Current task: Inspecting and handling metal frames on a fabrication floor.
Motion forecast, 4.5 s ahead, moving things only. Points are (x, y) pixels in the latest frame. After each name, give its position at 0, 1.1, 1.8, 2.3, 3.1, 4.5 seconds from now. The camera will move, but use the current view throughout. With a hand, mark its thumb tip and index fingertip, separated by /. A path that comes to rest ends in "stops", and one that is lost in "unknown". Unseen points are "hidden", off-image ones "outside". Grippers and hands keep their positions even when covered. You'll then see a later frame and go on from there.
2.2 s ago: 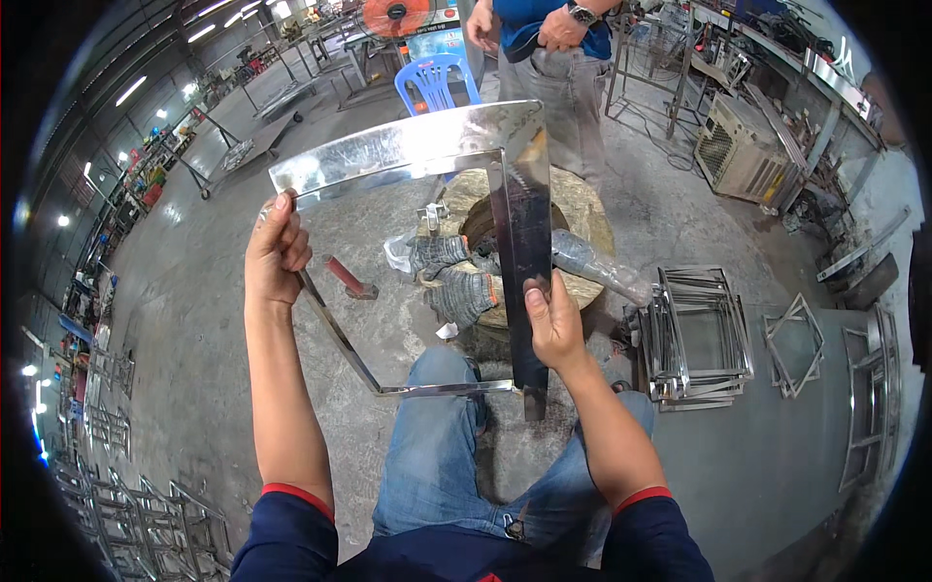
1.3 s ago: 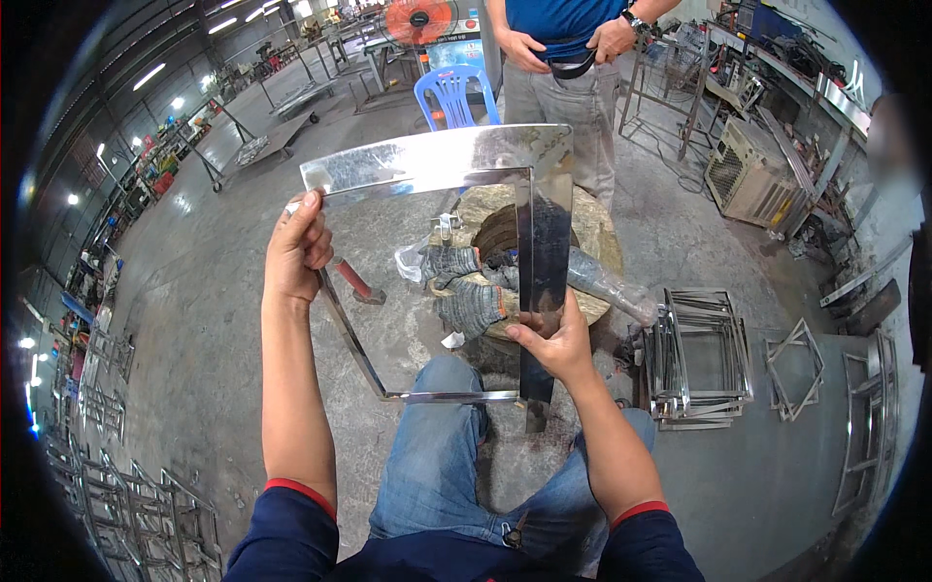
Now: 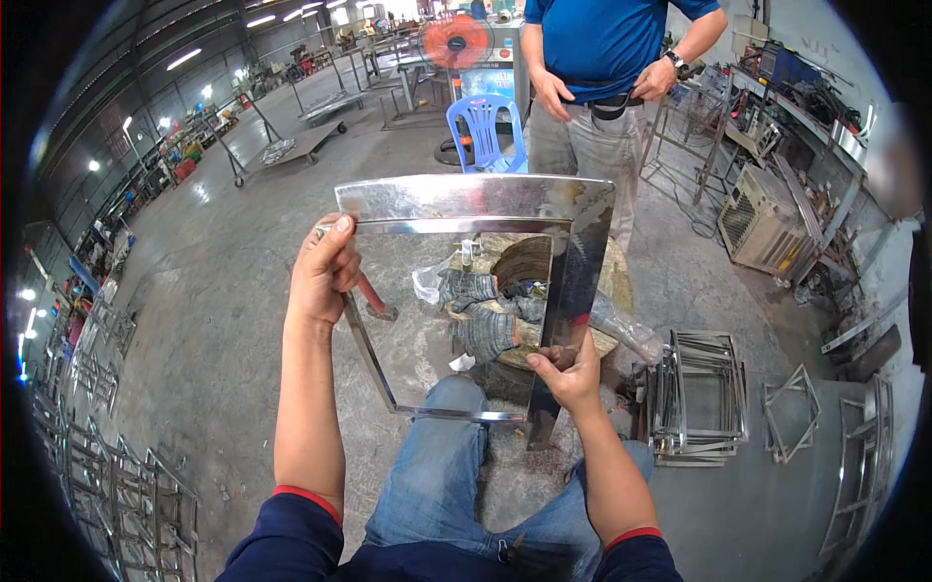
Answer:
square steel tube frame: (449, 313) (358, 335) (374, 352) (420, 343) (429, 339) (452, 309)
L-shaped steel try square: (580, 255) (680, 264) (650, 255) (659, 264) (635, 255) (571, 254)
left hand: (345, 218)/(355, 223) (243, 390)/(256, 382) (294, 266)/(360, 340) (449, 247)/(405, 273) (452, 289)/(420, 268) (362, 201)/(360, 208)
right hand: (530, 361)/(554, 320) (620, 331)/(629, 319) (606, 329)/(610, 324) (612, 327)/(616, 323) (589, 336)/(592, 329) (541, 339)/(551, 314)

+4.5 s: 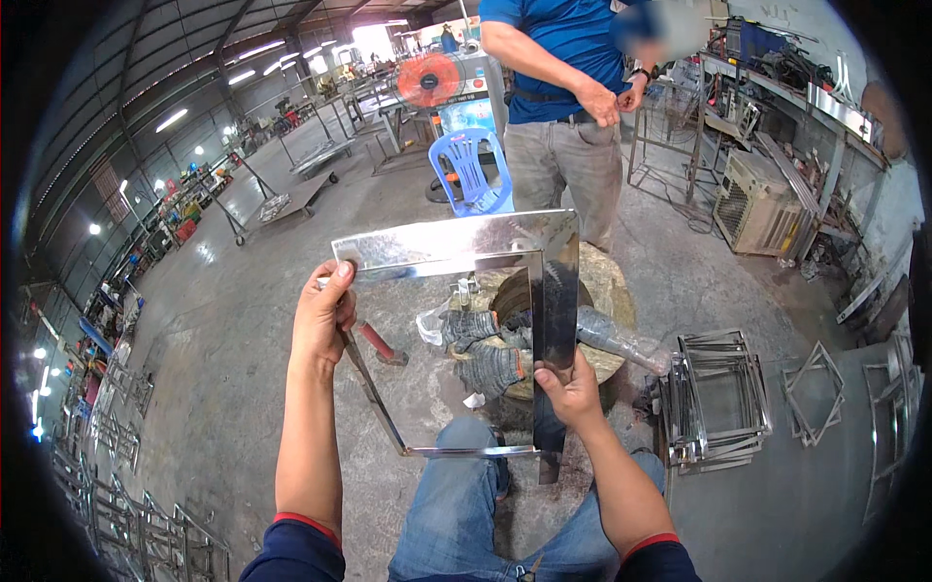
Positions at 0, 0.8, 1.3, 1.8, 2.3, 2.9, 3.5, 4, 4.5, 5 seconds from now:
square steel tube frame: (444, 356) (450, 355) (449, 356) (432, 372) (371, 461) (437, 509) (446, 508) (446, 481) (441, 367) (431, 389)
L-shaped steel try square: (558, 284) (562, 282) (563, 283) (563, 300) (501, 403) (500, 353) (494, 362) (508, 342) (686, 279) (656, 289)
left hand: (343, 264)/(345, 270) (347, 259)/(351, 265) (344, 263)/(351, 271) (305, 309)/(321, 305) (300, 399)/(328, 394) (382, 427)/(393, 437) (382, 442)/(401, 449) (355, 390)/(379, 397) (313, 362)/(351, 339) (287, 355)/(322, 362)
right hand: (539, 373)/(546, 346) (546, 366)/(551, 344) (546, 370)/(551, 344) (539, 393)/(548, 369) (496, 455)/(513, 434) (507, 431)/(505, 416) (517, 427)/(517, 430) (527, 401)/(519, 402) (657, 345)/(646, 343) (631, 360)/(624, 358)

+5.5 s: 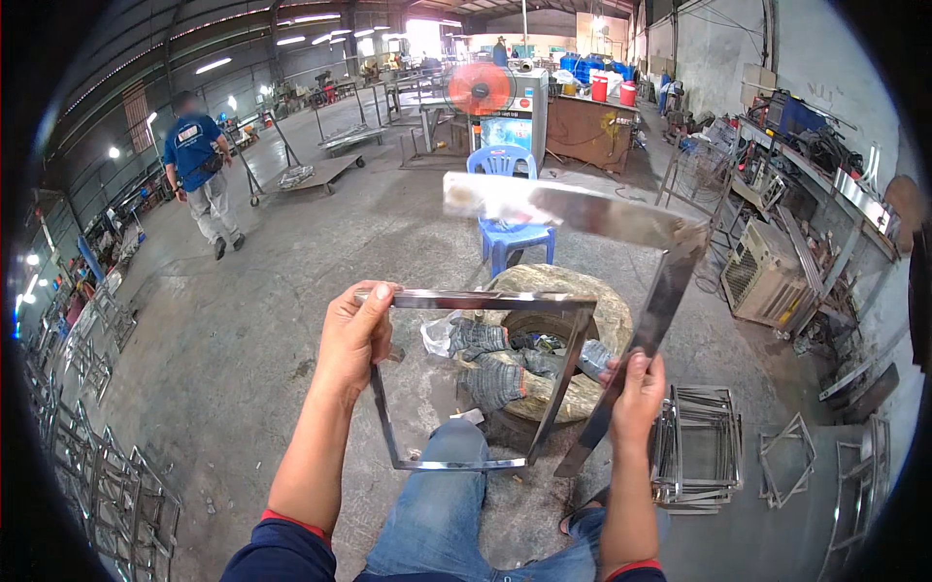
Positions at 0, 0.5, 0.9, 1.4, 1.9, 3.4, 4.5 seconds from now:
square steel tube frame: (473, 378) (460, 378) (449, 373) (446, 373) (444, 368) (416, 384) (389, 392)
L-shaped steel try square: (673, 279) (598, 309) (568, 307) (556, 307) (547, 302) (517, 327) (454, 322)
left hand: (384, 285)/(396, 294) (364, 288)/(373, 281) (355, 287)/(357, 294) (354, 280)/(356, 284) (355, 273)/(358, 280) (272, 324)/(277, 329) (227, 346)/(245, 331)
right hand: (636, 354)/(626, 360) (579, 373)/(569, 379) (559, 369)/(554, 379) (548, 368)/(549, 380) (531, 373)/(543, 368) (544, 406)/(546, 378) (799, 516)/(750, 559)

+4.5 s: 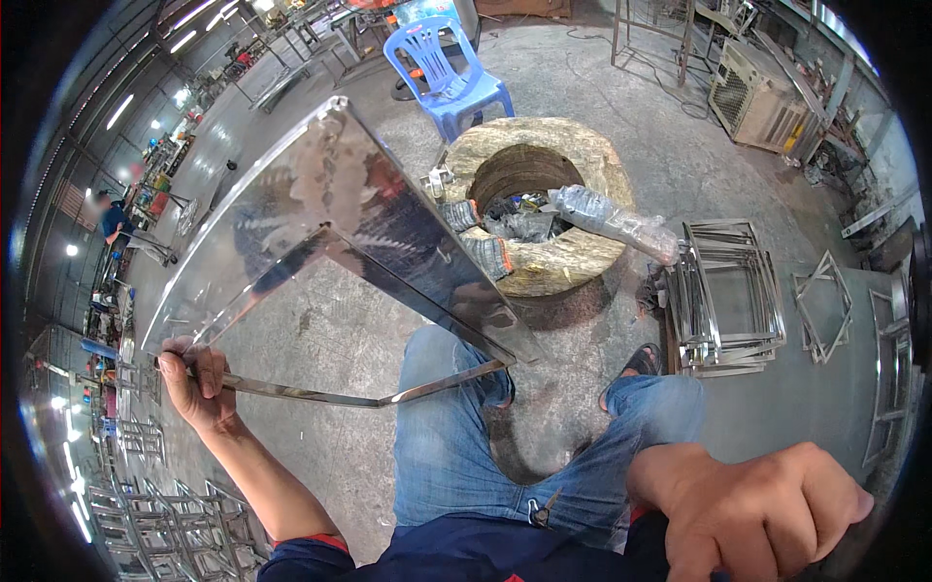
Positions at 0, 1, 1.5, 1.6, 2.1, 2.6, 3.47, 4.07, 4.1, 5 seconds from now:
square steel tube frame: (338, 327) (348, 320) (355, 299) (356, 298) (356, 293) stops
L-shaped steel try square: (382, 218) (415, 212) (455, 167) (451, 163) (452, 153) (455, 150) (450, 151) stops
left hand: (165, 365)/(174, 342) (172, 354)/(179, 337) (203, 274)/(216, 279) (207, 265)/(221, 270) (217, 249)/(233, 256) (223, 240)/(241, 243) (225, 239)/(239, 246) (223, 241)/(237, 248) stops

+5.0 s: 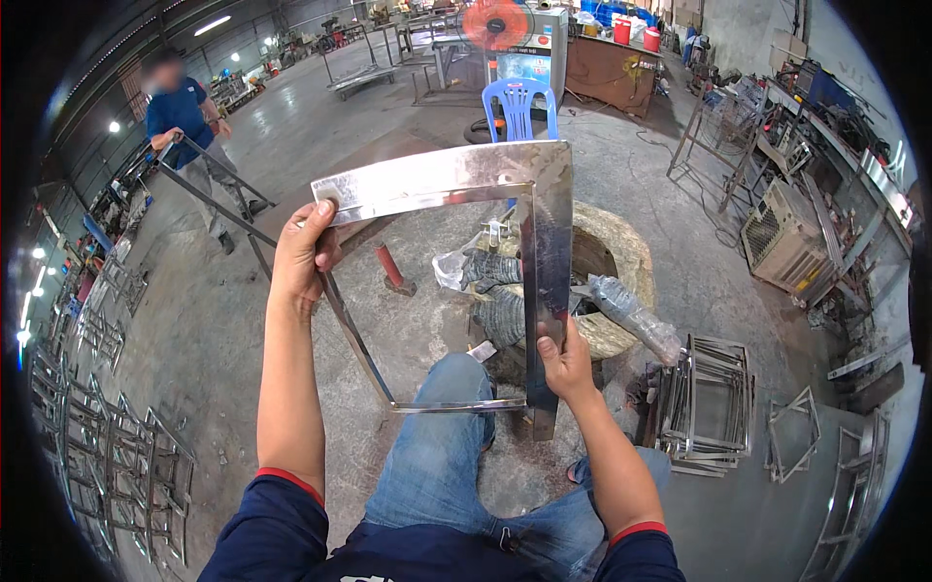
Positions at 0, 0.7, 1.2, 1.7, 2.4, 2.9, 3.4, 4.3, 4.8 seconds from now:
square steel tube frame: (434, 298) (420, 308) (410, 318) (418, 348) (441, 337) (448, 327) (434, 333) (431, 328) (432, 322)
L-shaped steel try square: (552, 223) (593, 234) (637, 221) (678, 224) (683, 223) (640, 218) (572, 234) (563, 249) (555, 245)
left hand: (325, 199)/(335, 216) (292, 234)/(313, 235) (245, 218)/(306, 326) (223, 296)/(339, 363) (548, 229)/(483, 242) (410, 237)/(394, 227) (380, 253)/(365, 235) (316, 232)/(324, 230) (319, 222)/(324, 234)
right hand: (542, 337)/(546, 319) (558, 340)/(562, 326) (579, 327)/(585, 319) (618, 316)/(625, 313) (619, 315)/(623, 309) (589, 331)/(594, 319) (543, 356)/(551, 338) (535, 364)/(544, 336) (535, 353)/(543, 332)

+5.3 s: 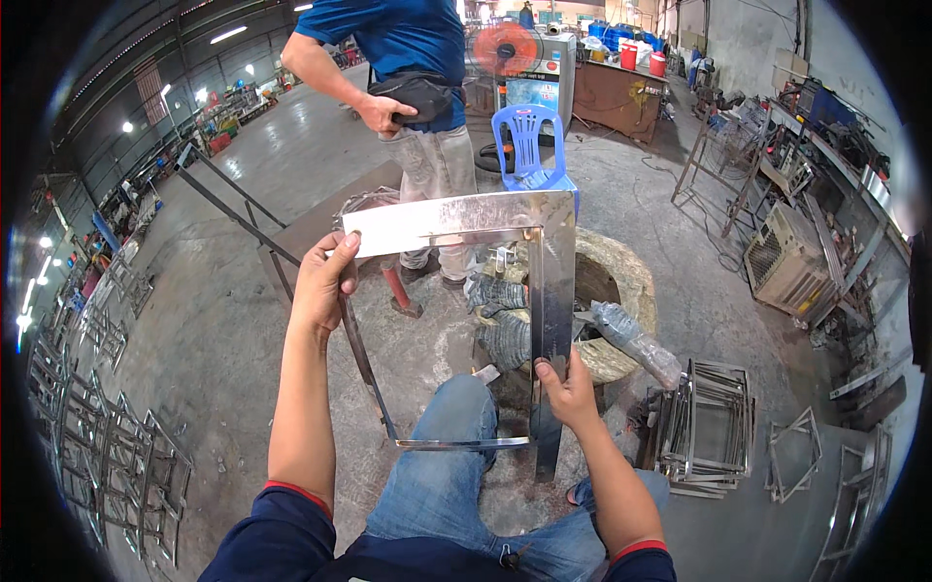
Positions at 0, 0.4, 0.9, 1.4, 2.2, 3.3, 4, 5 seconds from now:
square steel tube frame: (449, 339) (442, 339) (445, 336) (443, 338) (442, 345) (441, 345) (414, 346) (441, 363)
L-shaped steel try square: (558, 266) (552, 267) (545, 267) (554, 268) (559, 273) (562, 275) (596, 323) (772, 488)
left hand: (353, 232)/(353, 250) (347, 232)/(351, 246) (344, 233)/(350, 246) (342, 237)/(344, 250) (336, 245)/(343, 257) (334, 245)/(343, 251) (278, 306)/(307, 294) (295, 368)/(328, 326)
right hand: (540, 365)/(547, 346) (545, 360)/(547, 341) (551, 360)/(543, 344) (541, 368)/(544, 343) (542, 371)/(544, 352) (546, 371)/(547, 358) (586, 344)/(583, 349) (733, 528)/(729, 529)

